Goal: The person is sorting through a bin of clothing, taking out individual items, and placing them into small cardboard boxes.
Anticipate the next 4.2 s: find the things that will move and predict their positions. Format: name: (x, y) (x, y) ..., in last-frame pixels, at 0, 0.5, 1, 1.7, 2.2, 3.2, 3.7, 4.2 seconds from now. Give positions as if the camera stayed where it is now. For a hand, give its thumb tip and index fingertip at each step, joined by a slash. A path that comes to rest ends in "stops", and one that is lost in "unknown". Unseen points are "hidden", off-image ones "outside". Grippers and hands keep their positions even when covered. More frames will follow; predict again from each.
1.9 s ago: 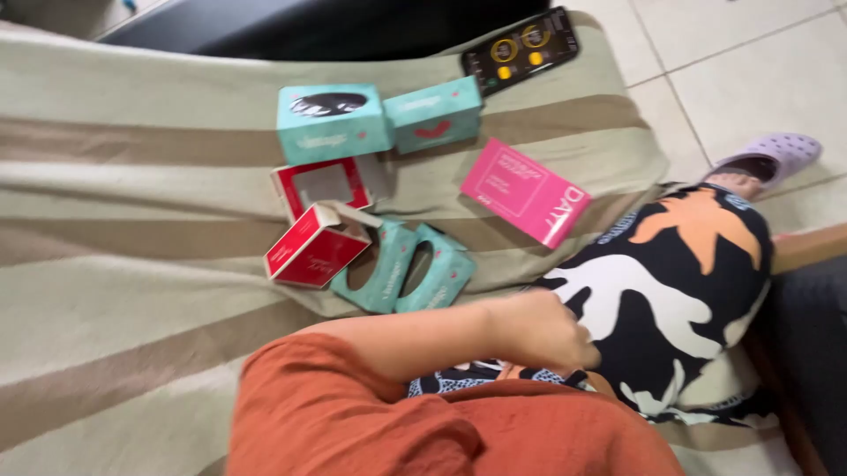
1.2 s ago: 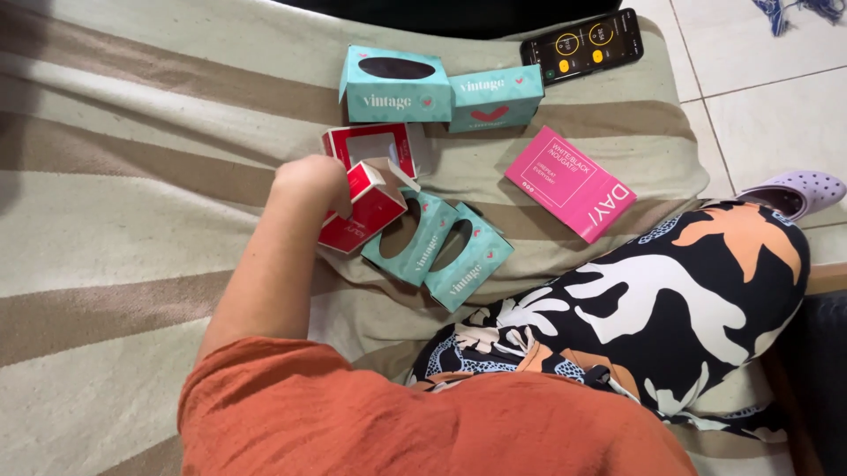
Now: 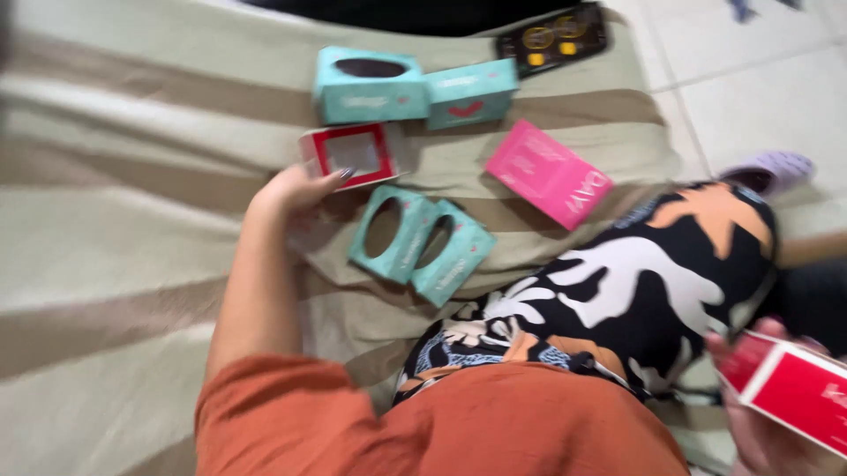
red Kaury window box labeled P94: (794, 390) (825, 403) outside outside outside outside stops
red Kaury window box labeled P34: (353, 155) (314, 131) (447, 55) outside outside outside outside outside
left hand: (350, 173)/(329, 190) (293, 151)/(279, 150) (411, 122)/(393, 66) (760, 333)/(744, 277) (740, 338)/(725, 275) (729, 355)/(720, 279) (730, 354)/(722, 280) (734, 357)/(728, 285)
right hand: (846, 396)/(824, 360) outside outside (817, 473)/outside outside outside outside outside

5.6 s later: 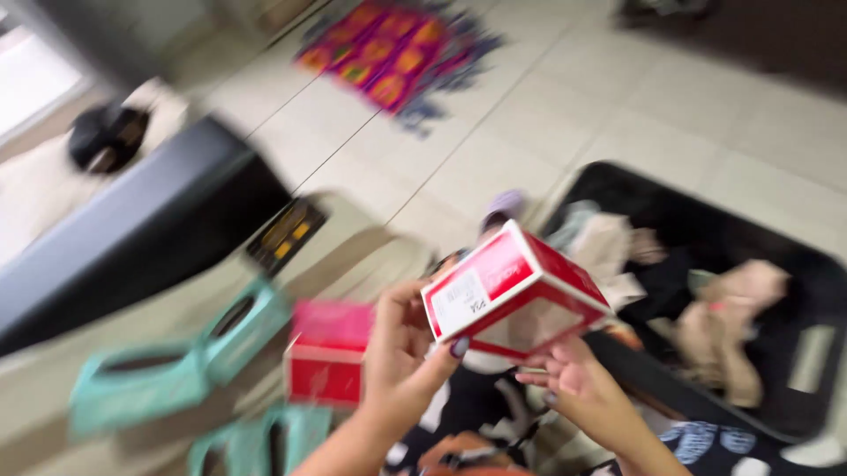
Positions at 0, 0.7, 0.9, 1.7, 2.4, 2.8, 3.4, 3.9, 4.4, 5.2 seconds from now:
red Kaury window box labeled P34: (516, 297) (710, 284) (715, 297) (763, 261) (786, 275) (778, 275) (815, 320) (803, 355) (803, 365) (803, 362)
left hand: (459, 341)/(435, 290) (635, 261)/(640, 242) (650, 264)/(651, 245) (674, 244)/(676, 210) (697, 249)/(709, 212) (699, 267)/(697, 218) (710, 254)/(716, 226) (716, 253)/(723, 229) (720, 256)/(734, 237) (698, 246)/(696, 239)
right hand: (549, 384)/(546, 325) (786, 351)/(814, 314) (771, 355)/(800, 327) (839, 313)/outside (810, 319)/outside (820, 335)/outside outside (846, 438)/outside outside (831, 465)/outside

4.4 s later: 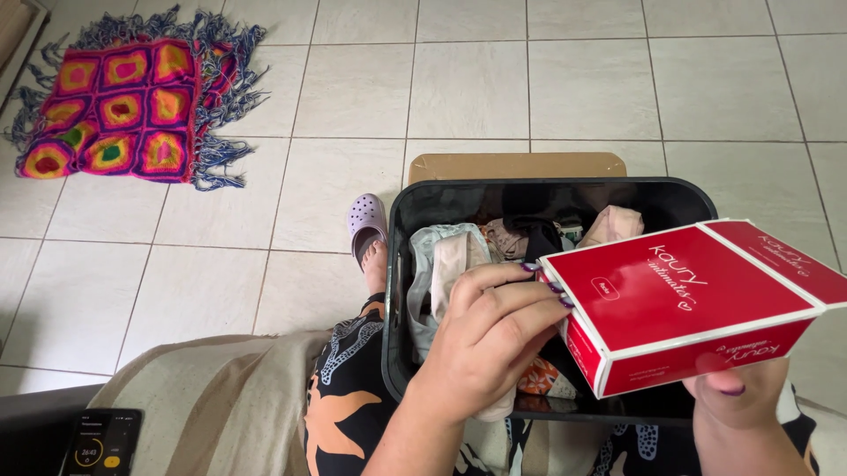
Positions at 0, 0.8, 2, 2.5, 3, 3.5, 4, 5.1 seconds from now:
red Kaury window box labeled P34: (682, 307) (680, 304) (669, 259) (613, 277) (649, 286) (637, 270) (601, 284) (589, 272)
left hand: (557, 324)/(558, 303) (530, 312)/(523, 318) (532, 316)/(499, 304) (572, 342)/(526, 347) (532, 334)/(517, 274) (547, 314)/(503, 293) (551, 333)/(519, 276) (542, 311)/(487, 246)
right hand: (746, 326)/(757, 301) (737, 340)/(743, 314) (678, 297)/(696, 276) (648, 322)/(649, 327) (650, 341)/(699, 284) (655, 339)/(686, 311) (657, 332)/(706, 309) (623, 322)/(616, 283)

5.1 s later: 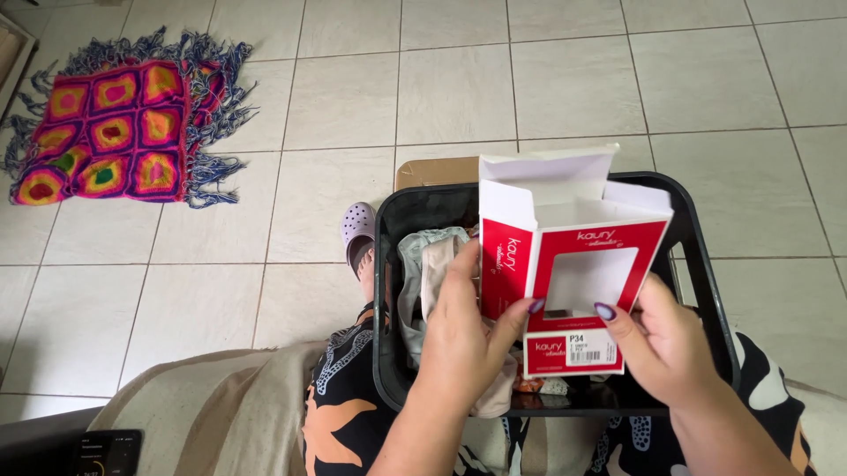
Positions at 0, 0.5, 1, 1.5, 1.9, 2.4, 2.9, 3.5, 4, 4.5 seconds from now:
red Kaury window box labeled P34: (572, 264) (582, 283) (575, 283) (592, 284) (552, 295) (639, 339) (597, 318) (616, 325) (599, 314) (601, 312)
left hand: (527, 306)/(471, 245) (522, 319)/(522, 281) (517, 316)/(532, 268) (538, 336)/(506, 250) (504, 301)/(464, 229) (510, 316)/(491, 243) (551, 344)/(538, 279) (570, 348)/(576, 315) (568, 349)/(576, 313) (570, 350)/(585, 327)
right hand: (609, 312)/(600, 275) (615, 323)/(617, 273) (629, 301)/(647, 239) (626, 320)/(643, 237) (659, 304)/(642, 245) (664, 292)/(650, 286) (618, 356)/(660, 282) (711, 330)/(707, 304) (666, 318)/(656, 312) (666, 322)/(660, 314)

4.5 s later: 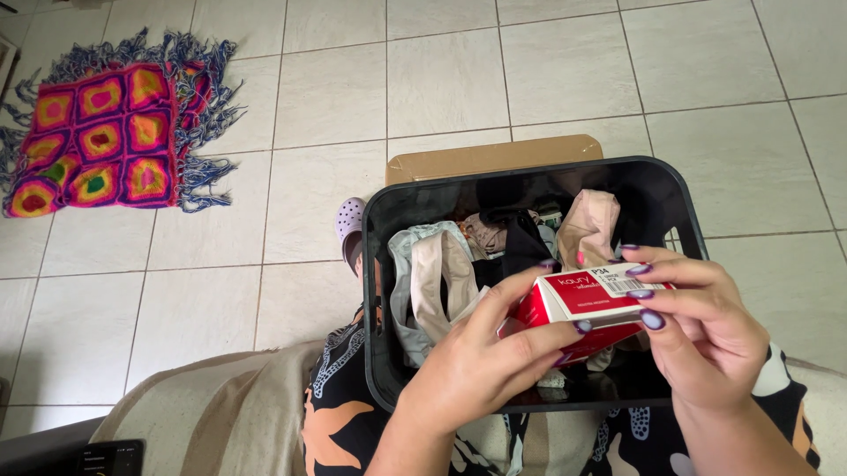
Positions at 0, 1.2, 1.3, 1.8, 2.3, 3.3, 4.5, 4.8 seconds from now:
red Kaury window box labeled P34: (589, 308) (592, 310) (592, 310) (594, 313) (582, 303) (556, 315) (540, 321) (541, 321)
left hand: (558, 349)/(571, 326) (542, 350)/(557, 327) (540, 349)/(557, 328) (539, 349)/(558, 333) (570, 336)/(535, 262) (548, 336)/(550, 314) (528, 326)/(531, 326) (529, 329)/(533, 329)
right hand: (657, 315)/(651, 307) (657, 354)/(680, 321) (655, 353)/(676, 323) (656, 358)/(677, 331) (680, 328)/(668, 313) (623, 310)/(611, 307) (584, 338)/(585, 322) (583, 340)/(580, 328)

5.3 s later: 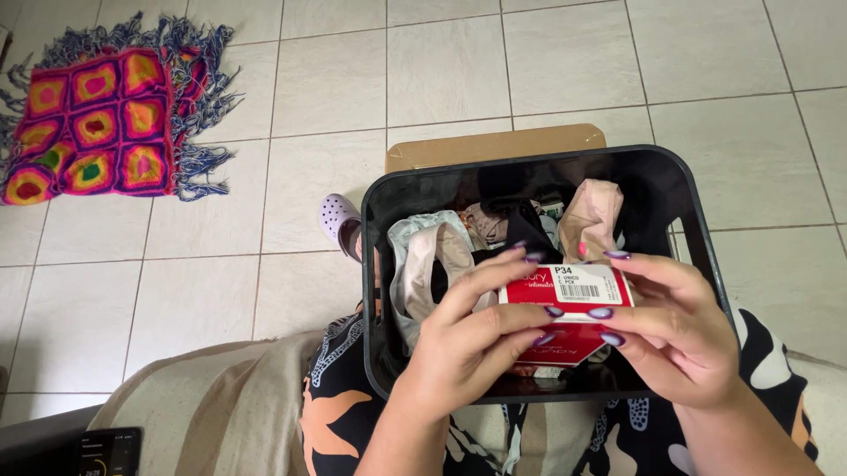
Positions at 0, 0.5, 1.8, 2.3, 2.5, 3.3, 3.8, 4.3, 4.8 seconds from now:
red Kaury window box labeled P34: (562, 308) (570, 312) (554, 306) (608, 294) (615, 293) (592, 330) (609, 325) (617, 338) (635, 446)
left hand: (535, 329)/(545, 313) (540, 350)/(535, 308) (523, 343)/(516, 296) (555, 337)/(567, 269) (570, 342)/(530, 253) (557, 403)/(531, 305) (585, 406)/(556, 298) (583, 447)/(479, 321) outside/(521, 470)
right hand: (625, 335)/(613, 318) (633, 361)/(631, 330) (603, 352)/(612, 314) (626, 342)/(662, 295) (647, 335)/(701, 270) (653, 364)/(664, 289) (654, 371)/(691, 306) (663, 397)/(745, 311) outside/(741, 430)

